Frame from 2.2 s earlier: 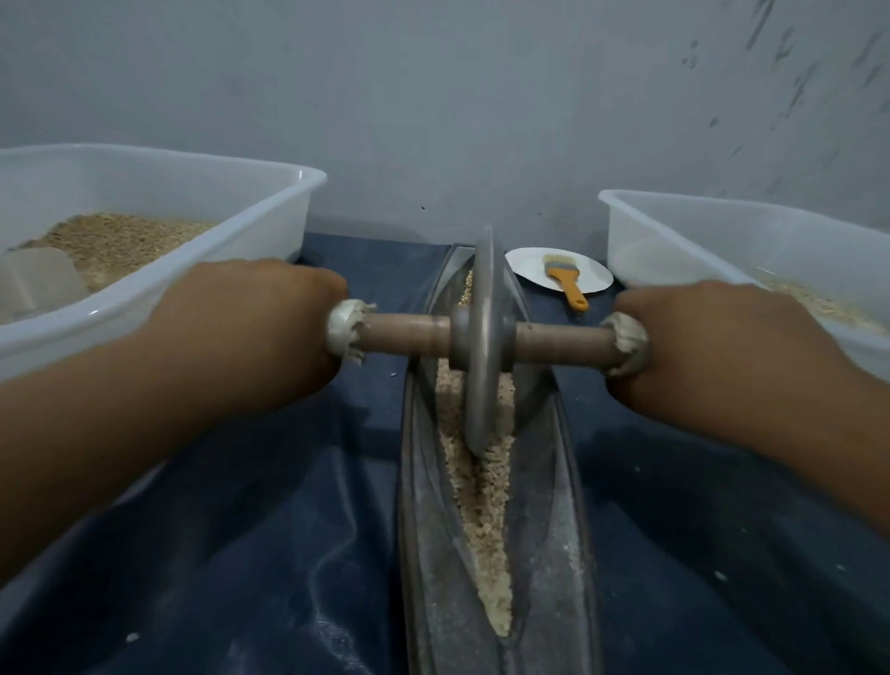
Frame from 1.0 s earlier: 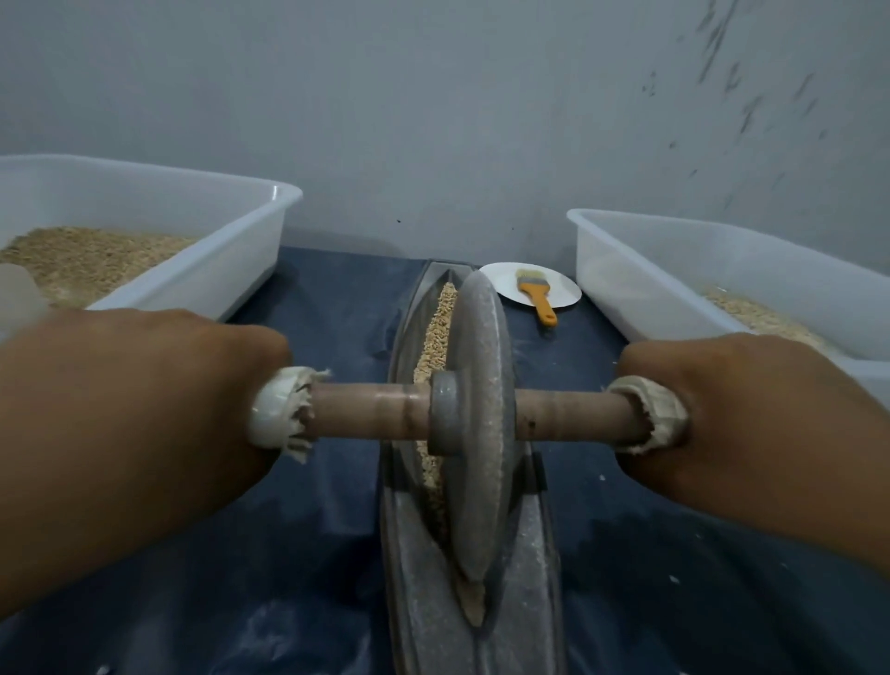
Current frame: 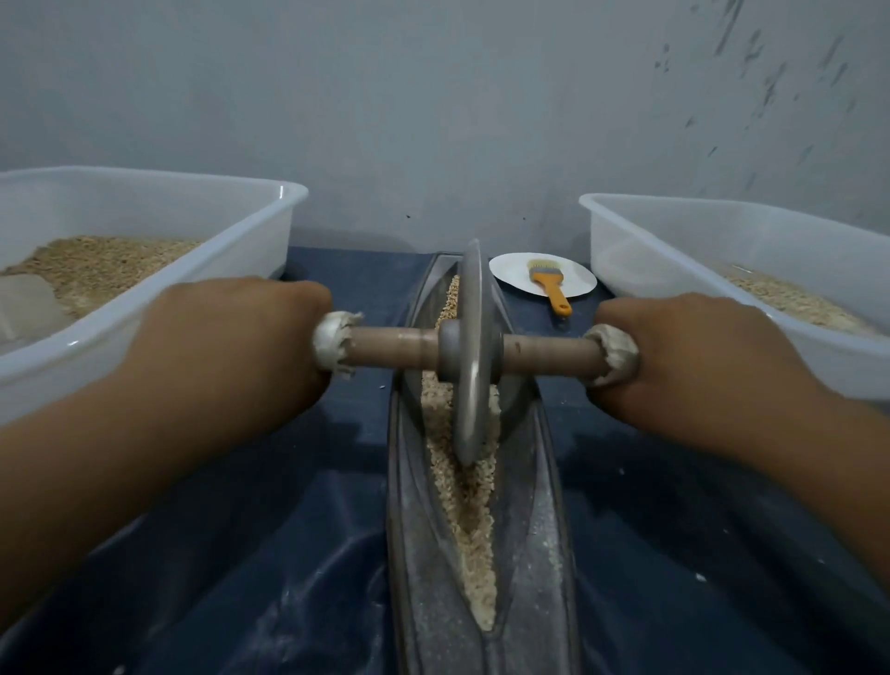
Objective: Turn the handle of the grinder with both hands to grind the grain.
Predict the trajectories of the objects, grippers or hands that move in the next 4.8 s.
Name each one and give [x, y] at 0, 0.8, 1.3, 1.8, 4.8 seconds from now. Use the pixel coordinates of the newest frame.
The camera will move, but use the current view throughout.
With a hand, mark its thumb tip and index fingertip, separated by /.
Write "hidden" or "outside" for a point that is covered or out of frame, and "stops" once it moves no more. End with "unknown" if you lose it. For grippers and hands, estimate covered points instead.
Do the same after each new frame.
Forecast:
metal grinding wheel with wooden handle: [473, 351] [489, 408] [469, 287] [482, 402] [465, 364]
left hand: [319, 343]/[297, 333] [314, 436]/[328, 394] [372, 291]/[374, 284] [316, 378]/[312, 351] [328, 379]/[315, 355]
right hand: [595, 373]/[620, 371] [619, 446]/[592, 391] [555, 304]/[561, 294] [639, 441]/[618, 396] [601, 384]/[616, 363]

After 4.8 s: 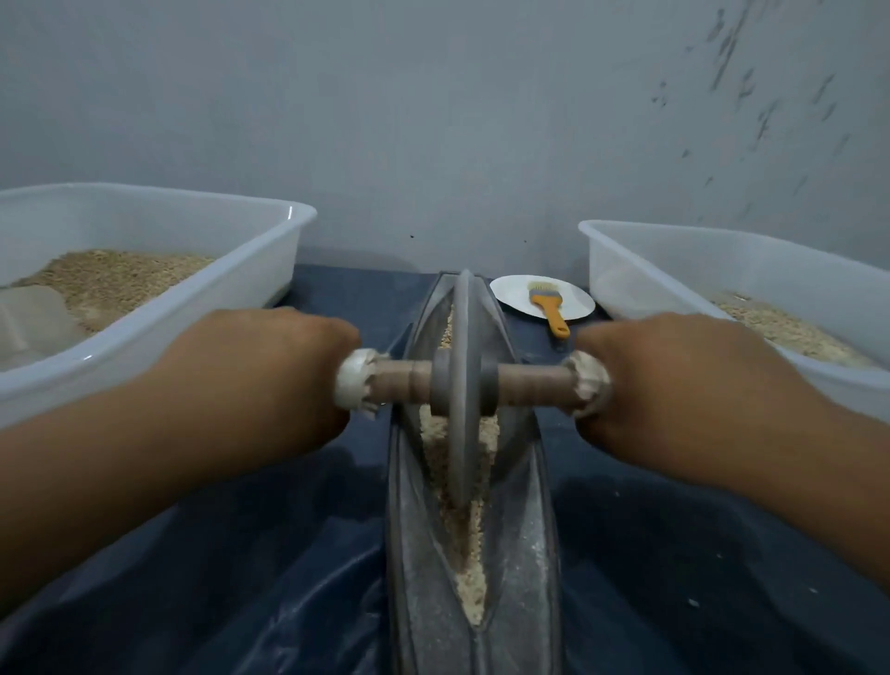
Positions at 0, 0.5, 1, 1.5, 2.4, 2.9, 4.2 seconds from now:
metal grinding wheel with wooden handle: [464, 384] [472, 340] [458, 370] [479, 352] [484, 412] [472, 305] [470, 357]
left hand: [330, 396]/[319, 372] [348, 342]/[341, 335] [326, 391]/[318, 371] [339, 348]/[331, 338] [320, 411]/[312, 390] [363, 312]/[358, 303] [343, 354]/[334, 353]
right hand: [596, 408]/[610, 387] [572, 353]/[581, 345] [586, 384]/[604, 360] [570, 380]/[587, 370] [612, 462]/[613, 440] [562, 313]/[567, 306] [575, 363]/[580, 359]

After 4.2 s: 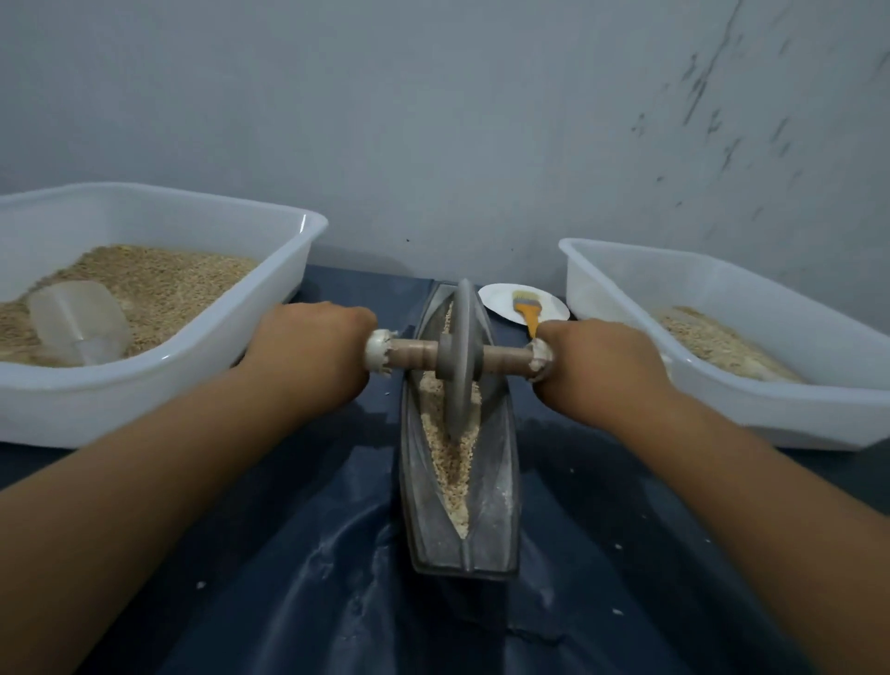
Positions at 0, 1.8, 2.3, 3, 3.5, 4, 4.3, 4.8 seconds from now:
metal grinding wheel with wooden handle: [462, 358] [455, 344] [458, 372] [462, 303] [471, 384] [475, 416] stops
left hand: [357, 351]/[352, 351] [362, 343]/[359, 338] [340, 378]/[334, 359] [368, 295]/[369, 295] [327, 386]/[333, 376] [327, 415]/[311, 408] [309, 440]/[304, 418] [324, 423]/[324, 402]
right hand: [547, 366]/[551, 363] [543, 362]/[553, 353] [554, 395]/[567, 381] [538, 324]/[538, 312] [556, 403]/[582, 396] [588, 448]/[607, 443] [580, 445]/[604, 437] [562, 436]/[584, 426]

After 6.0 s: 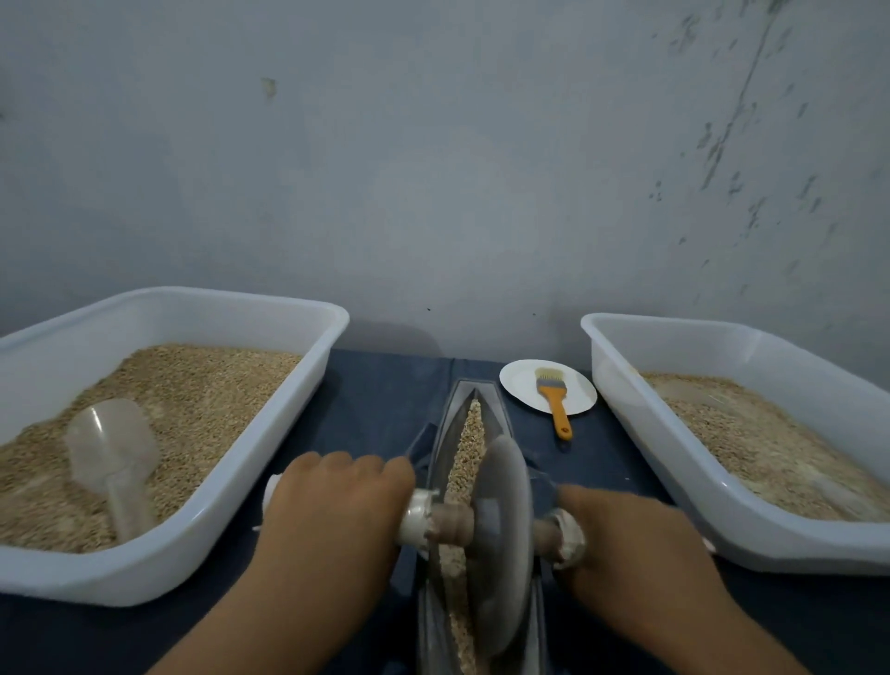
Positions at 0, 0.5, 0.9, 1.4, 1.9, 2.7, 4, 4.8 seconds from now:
metal grinding wheel with wooden handle: [501, 534] [495, 529] [484, 425] [495, 476] [489, 527] [489, 494] [491, 521] [484, 439]
left hand: [365, 557]/[379, 529] [376, 543]/[386, 520] [416, 428]/[410, 414] [410, 459]/[411, 452] [388, 504]/[378, 508] [401, 476]/[396, 470] [391, 494]/[383, 486] [405, 432]/[399, 425]
right hand: [548, 546]/[564, 536] [551, 543]/[568, 534] [530, 435]/[530, 420] [543, 489]/[557, 487] [546, 532]/[566, 529] [545, 506]/[557, 498] [554, 541]/[570, 526] [537, 457]/[551, 447]

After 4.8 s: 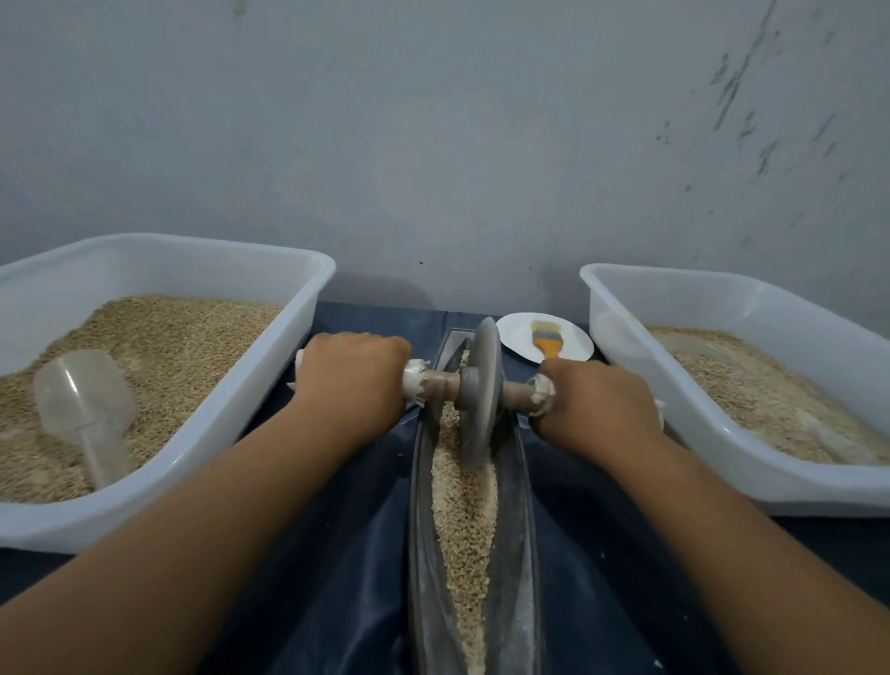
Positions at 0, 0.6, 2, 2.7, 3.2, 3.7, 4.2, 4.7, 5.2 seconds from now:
metal grinding wheel with wooden handle: [480, 390] [488, 482] [482, 486] [486, 485] [479, 406] [473, 406] [484, 472] [480, 485] [482, 381]
left hand: [398, 383]/[390, 375] [372, 467]/[359, 466] [360, 482]/[353, 479] [351, 480]/[350, 476] [389, 393]/[380, 387] [383, 401]/[375, 398] [372, 453]/[362, 448] [372, 467]/[358, 457] [391, 376]/[388, 366]
right hand: [534, 408]/[548, 397] [569, 507]/[592, 499] [564, 506]/[586, 499] [561, 511]/[585, 502] [537, 421]/[551, 406] [542, 418]/[559, 409] [557, 488]/[584, 482] [559, 503]/[579, 494] [542, 395]/[549, 387]

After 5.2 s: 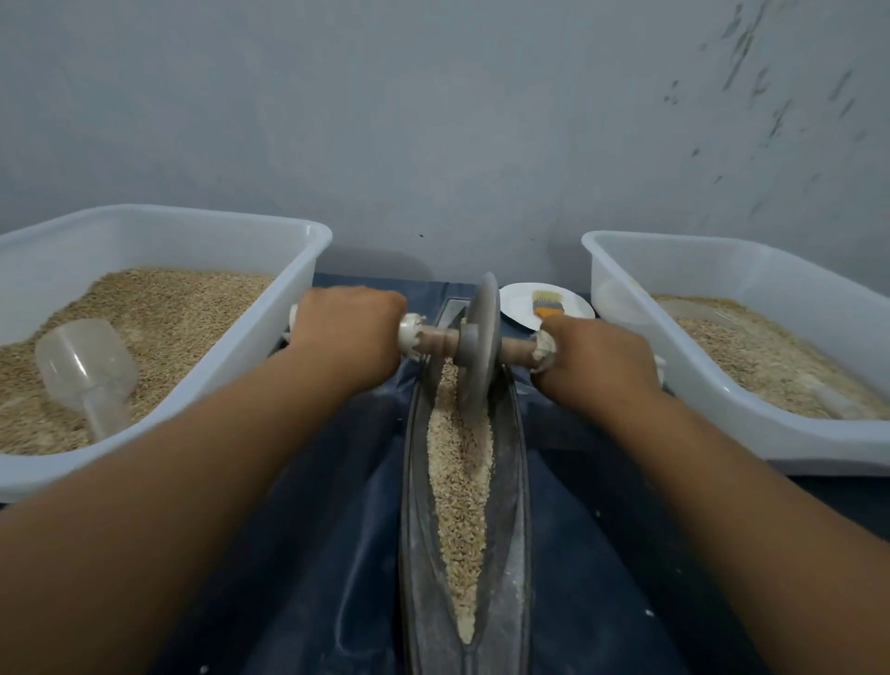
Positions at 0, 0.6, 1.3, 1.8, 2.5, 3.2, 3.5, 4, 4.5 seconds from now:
metal grinding wheel with wooden handle: [480, 347] [474, 357] [482, 405] [470, 467] [470, 324] [463, 365] [469, 387] [460, 424] [475, 459]
left hand: [388, 343]/[385, 332] [381, 355]/[379, 347] [378, 384]/[376, 381] [342, 464]/[328, 454] [381, 330]/[385, 322] [365, 383]/[362, 373] [361, 391]/[358, 387] [346, 433]/[339, 425] [340, 450]/[324, 444]
right hand: [540, 360]/[547, 352] [539, 366]/[547, 361] [551, 418]/[563, 412] [569, 479]/[593, 468] [549, 332]/[555, 330] [542, 364]/[549, 351] [555, 393]/[564, 390] [552, 424]/[575, 415] [583, 484]/[609, 480]

